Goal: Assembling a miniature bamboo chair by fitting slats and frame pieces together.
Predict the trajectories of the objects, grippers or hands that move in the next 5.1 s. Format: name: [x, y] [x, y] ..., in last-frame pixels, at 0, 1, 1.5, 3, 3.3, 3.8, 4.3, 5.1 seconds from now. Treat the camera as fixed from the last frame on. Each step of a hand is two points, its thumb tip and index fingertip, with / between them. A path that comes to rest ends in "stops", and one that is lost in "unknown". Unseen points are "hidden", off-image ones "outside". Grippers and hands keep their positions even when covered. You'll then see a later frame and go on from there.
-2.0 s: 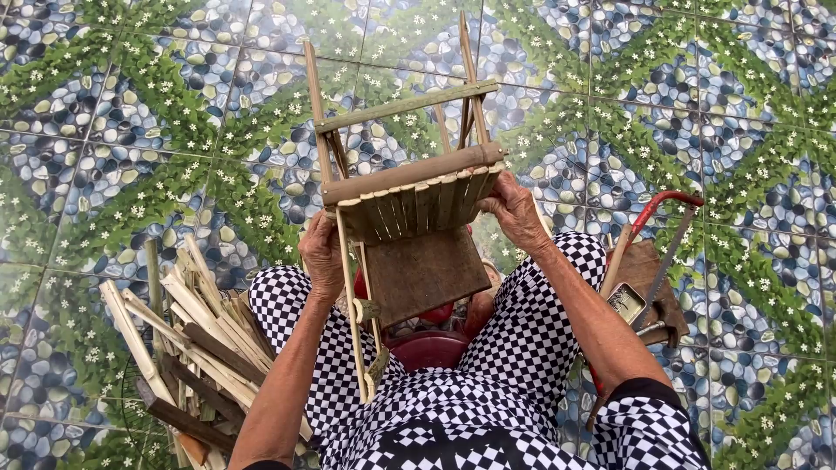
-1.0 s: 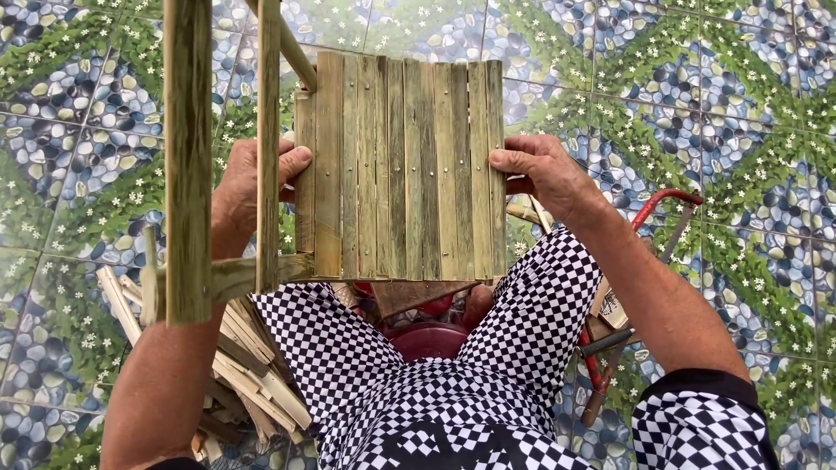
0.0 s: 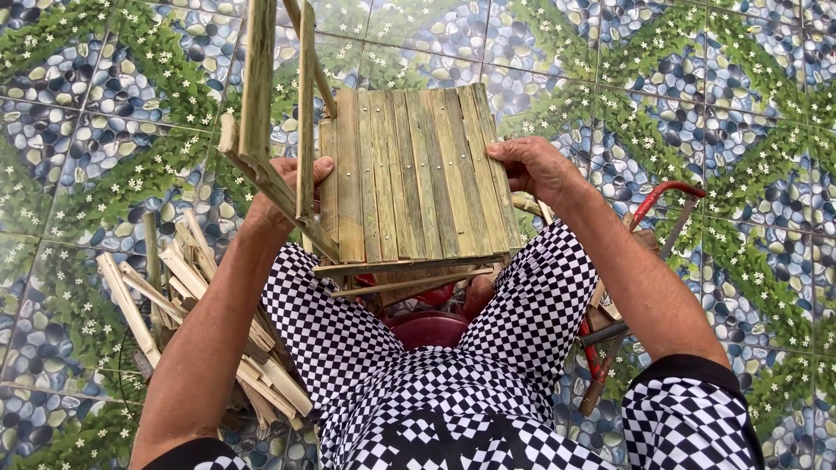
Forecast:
miniature bamboo chair: [408, 176] [459, 178] [387, 146] [366, 102] [371, 110] [373, 105] [381, 89] [432, 171]
short flat bamboo slat: [328, 183] [306, 162] [295, 151] [291, 112] [296, 120] [298, 116] [286, 90] hidden
left hand: [323, 162]/[323, 175] [372, 162]/[372, 174] [291, 126]/[294, 133] [293, 95]/[291, 104] [300, 105]/[299, 108] [296, 101]/[299, 102] [288, 65]/[283, 81] [354, 145]/[350, 153]
right hand: [494, 150]/[491, 157] [545, 147]/[539, 149] [483, 135]/[481, 143] [438, 95]/[440, 79] [434, 99]/[436, 95] [436, 88]/[438, 83] [476, 69]/[475, 71] [528, 158]/[522, 167]

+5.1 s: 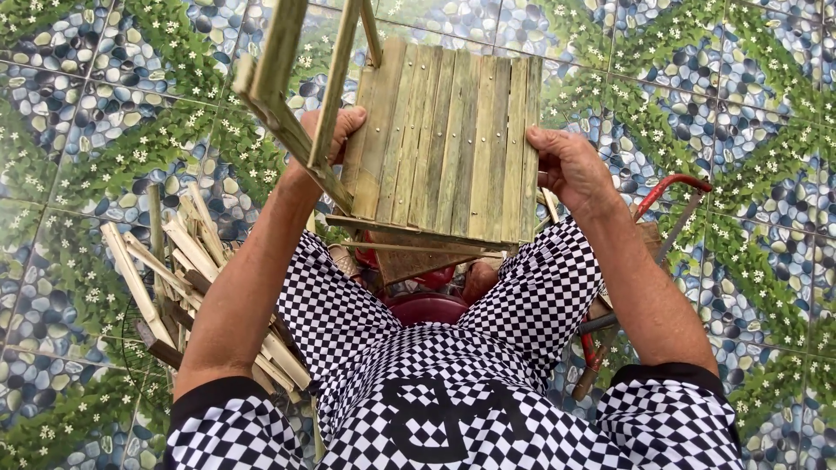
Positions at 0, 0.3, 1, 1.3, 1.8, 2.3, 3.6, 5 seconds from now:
miniature bamboo chair: [438, 141] [448, 164] [444, 198] [434, 198] stops
left hand: [361, 111]/[357, 120] [368, 132]/[365, 146] [384, 176]/[385, 179] [370, 178]/[370, 185] [372, 178]/[370, 192] [378, 180]/[372, 179] [360, 176]/[352, 164] [291, 109]/[315, 119]
right hand: [534, 130]/[528, 140] [543, 151]/[539, 158] [512, 197]/[513, 197] [505, 195]/[505, 194] [506, 192]/[507, 193] [507, 189]/[505, 191] [504, 195]/[507, 194] [502, 195]/[504, 200]

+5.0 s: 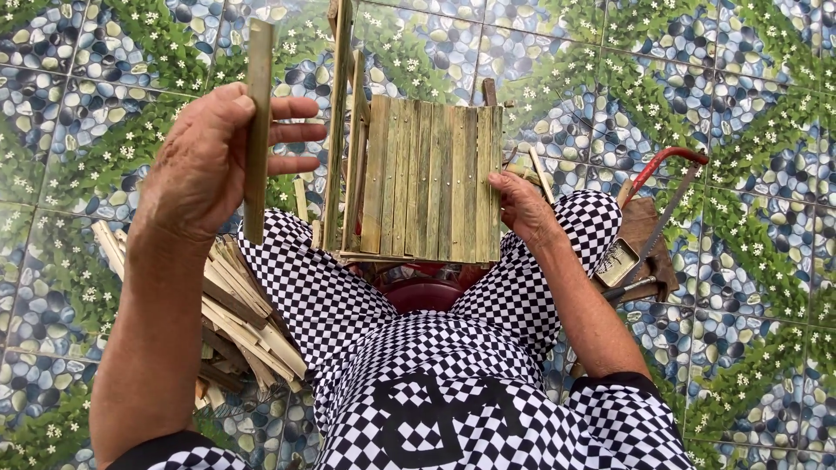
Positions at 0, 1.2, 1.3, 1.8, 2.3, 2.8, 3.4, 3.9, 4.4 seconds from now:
short flat bamboo slat: [257, 132] [310, 183] [317, 190] hidden hidden hidden hidden [358, 179] [355, 179]
left hand: [250, 94]/[279, 104] [313, 166]/[312, 166] [322, 167]/[322, 168] [348, 166]/[348, 169] [353, 158]/[351, 156] [362, 169]/[357, 155] [361, 166]/[360, 174] [361, 169]/[356, 175] [357, 172]/[352, 177]
right hand: [489, 178]/[492, 183] [492, 176]/[492, 174] [493, 175]/[493, 174] [491, 178]/[496, 176] [492, 179]/[495, 176] [489, 179]/[492, 176] [491, 178]/[493, 173] [490, 174]/[492, 169] [475, 180]/[486, 157]

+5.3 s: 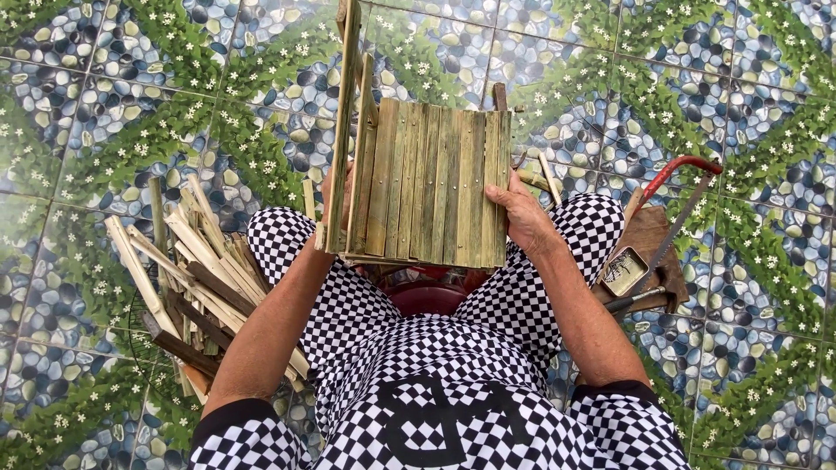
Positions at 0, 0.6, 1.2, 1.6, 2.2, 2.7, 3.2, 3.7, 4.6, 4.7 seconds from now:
left hand: [318, 244]/[316, 246] [366, 172]/[362, 179] [368, 173]/[369, 181] [366, 176]/[369, 182] [358, 185]/[360, 182] [367, 172]/[367, 181] [360, 178]/[367, 179] [361, 173]/[361, 180] [363, 170]/[368, 179] [364, 169]/[369, 177]
right hand: [486, 186]/[498, 161] [482, 179]/[520, 137] [378, 291]/[362, 212] [380, 288]/[362, 213] [435, 111]/[438, 74] [389, 138]/[396, 104] [378, 156]/[396, 103] [377, 158]/[397, 104] [373, 152]/[393, 102] [372, 152]/[394, 102]

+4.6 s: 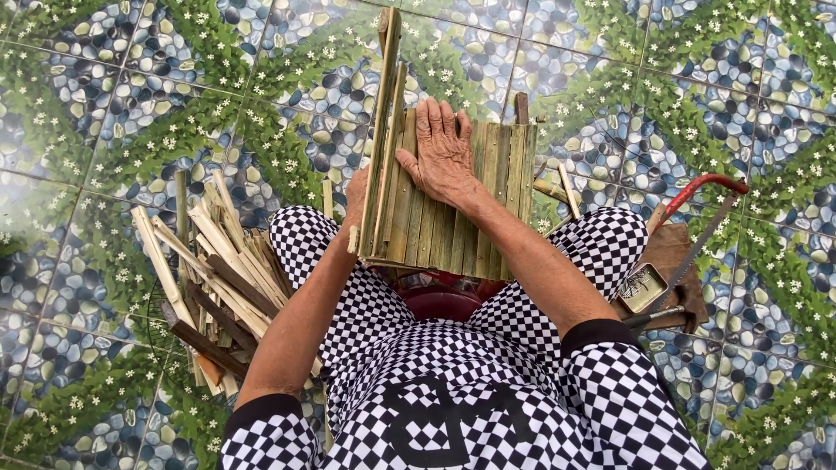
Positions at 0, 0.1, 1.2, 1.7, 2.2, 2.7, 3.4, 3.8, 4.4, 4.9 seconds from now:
left hand: [385, 169]/[389, 178] [386, 168]/[390, 176] [391, 175]/[389, 187] [395, 179]/[395, 188] [398, 190]/[398, 182] [403, 187]/[392, 188] [411, 191]/[398, 188] [411, 194]/[400, 184] [414, 193]/[404, 192] [397, 177]/[387, 156]
right hand: [397, 151]/[419, 103] [396, 152]/[420, 103] [395, 154]/[419, 104] [397, 156]/[419, 106] [395, 184]/[422, 107] [432, 153]/[455, 92] [424, 117]/[424, 97] [412, 114]/[405, 109] [502, 161]/[537, 135] [499, 159]/[532, 130]

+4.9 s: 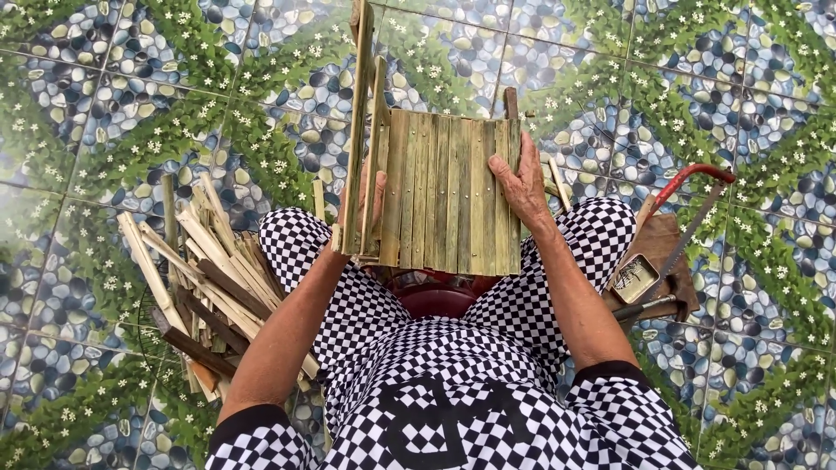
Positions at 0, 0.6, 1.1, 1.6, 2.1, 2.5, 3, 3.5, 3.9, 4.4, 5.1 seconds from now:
left hand: [387, 175]/[376, 154] [383, 172]/[382, 177] [390, 177]/[388, 185] [397, 178]/[389, 181] [390, 176]/[388, 170] [391, 179]/[387, 167] [392, 168]/[373, 165] [392, 168]/[376, 170] stops
right hand: [488, 155]/[520, 125] [491, 157]/[526, 128] [490, 156]/[525, 127] [489, 158]/[524, 127] [489, 147]/[527, 122] [488, 148]/[526, 121] [492, 153]/[526, 123] [493, 154]/[527, 124] [495, 154]/[529, 125] [496, 155]/[529, 126] [521, 155]/[532, 138]

